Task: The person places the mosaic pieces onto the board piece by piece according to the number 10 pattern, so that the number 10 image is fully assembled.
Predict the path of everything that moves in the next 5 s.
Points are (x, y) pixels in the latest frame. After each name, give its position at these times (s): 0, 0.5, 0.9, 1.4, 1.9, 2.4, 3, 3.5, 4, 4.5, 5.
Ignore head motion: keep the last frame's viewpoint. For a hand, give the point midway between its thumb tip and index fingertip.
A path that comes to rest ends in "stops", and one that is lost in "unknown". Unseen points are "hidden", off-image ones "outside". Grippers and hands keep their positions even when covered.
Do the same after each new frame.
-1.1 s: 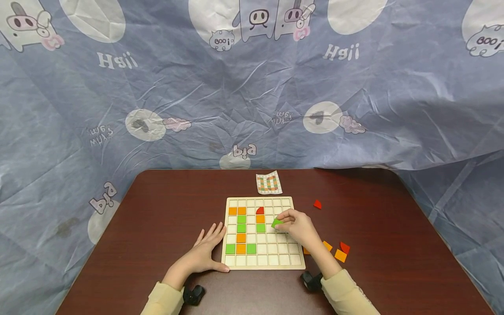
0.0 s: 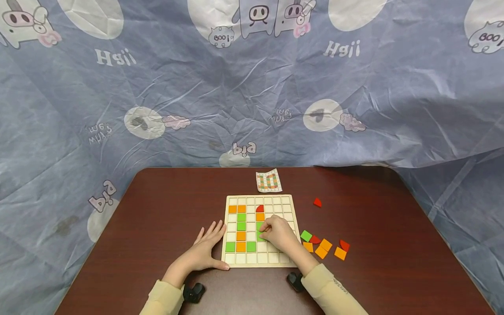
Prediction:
red quarter-circle tile: (344, 245) (344, 245) (344, 245) (344, 245) (344, 245) (344, 243) (345, 243) (338, 236) (299, 226) (269, 233) (262, 244)
right hand: (266, 235) (267, 232) (291, 220) (327, 224) (346, 235) (347, 244) (348, 246) (340, 239) (302, 230) (273, 236) (266, 245)

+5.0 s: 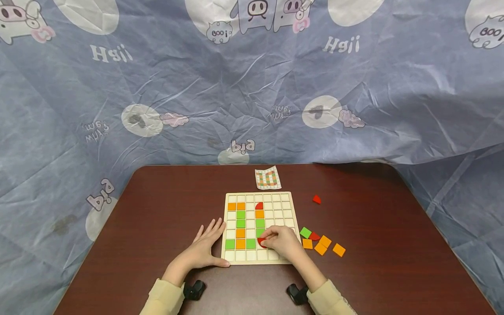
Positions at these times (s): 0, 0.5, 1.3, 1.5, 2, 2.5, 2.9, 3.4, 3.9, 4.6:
green square tile: (306, 232) (306, 232) (306, 232) (306, 232) (305, 232) (305, 230) (305, 228) (297, 221) (277, 234) (272, 243)
right hand: (266, 242) (268, 243) (306, 221) (310, 223) (310, 234) (310, 233) (312, 233) (304, 224) (283, 234) (278, 242)

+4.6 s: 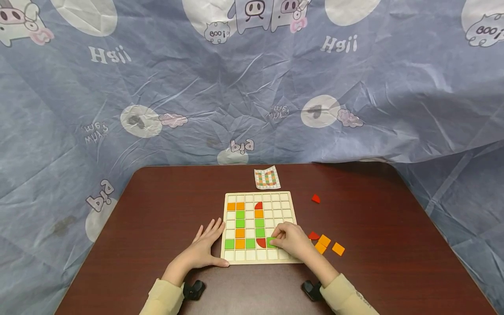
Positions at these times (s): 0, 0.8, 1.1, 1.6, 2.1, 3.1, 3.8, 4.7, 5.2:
red quarter-circle tile: (313, 235) (313, 235) (313, 235) (313, 235) (313, 235) (313, 235) (293, 231) (281, 242) (281, 242)
right hand: (277, 242) (287, 230) (305, 222) (317, 227) (317, 234) (318, 238) (300, 232) (288, 241) (287, 241)

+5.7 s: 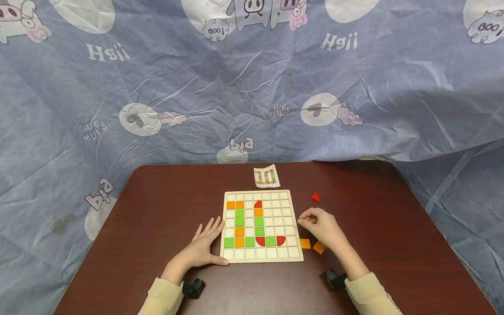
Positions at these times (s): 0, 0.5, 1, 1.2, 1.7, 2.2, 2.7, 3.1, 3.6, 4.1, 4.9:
orange square tile: (324, 240) (324, 240) (324, 241) (324, 240) (324, 233) (304, 221) (284, 224) (280, 228) stops
right hand: (306, 222) (325, 235) (326, 242) (327, 242) (326, 236) (307, 223) (291, 223) (286, 227) (286, 229) (285, 230) (307, 218)

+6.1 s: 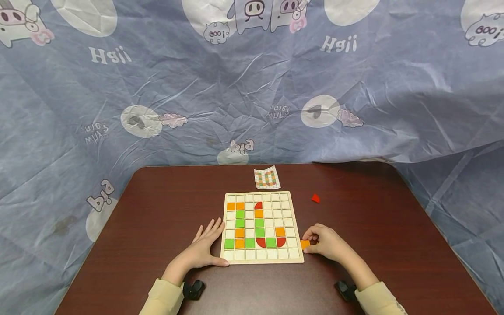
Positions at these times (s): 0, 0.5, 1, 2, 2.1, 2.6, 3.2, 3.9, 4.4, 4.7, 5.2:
orange square tile: (306, 244) (307, 244) (304, 229) (279, 219) stops
right hand: (310, 248) (312, 249) (309, 233) (287, 217) (287, 218) (285, 221) (297, 216) (319, 243) (322, 254) (323, 255) (319, 249)

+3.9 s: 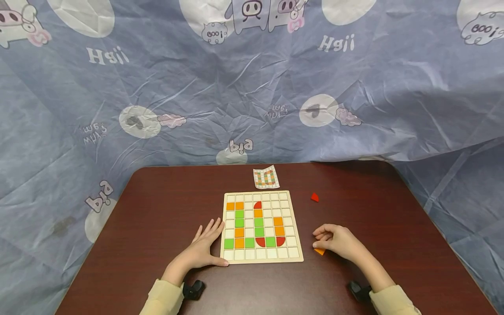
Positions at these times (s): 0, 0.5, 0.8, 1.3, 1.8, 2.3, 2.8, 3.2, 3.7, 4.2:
orange square tile: (320, 250) (319, 248) (320, 249) (315, 244) (299, 219) (283, 209) (279, 211) stops
right hand: (319, 242) (322, 252) (322, 253) (318, 247) (307, 219) (289, 207) (283, 208) (282, 209) (284, 212) (301, 201)

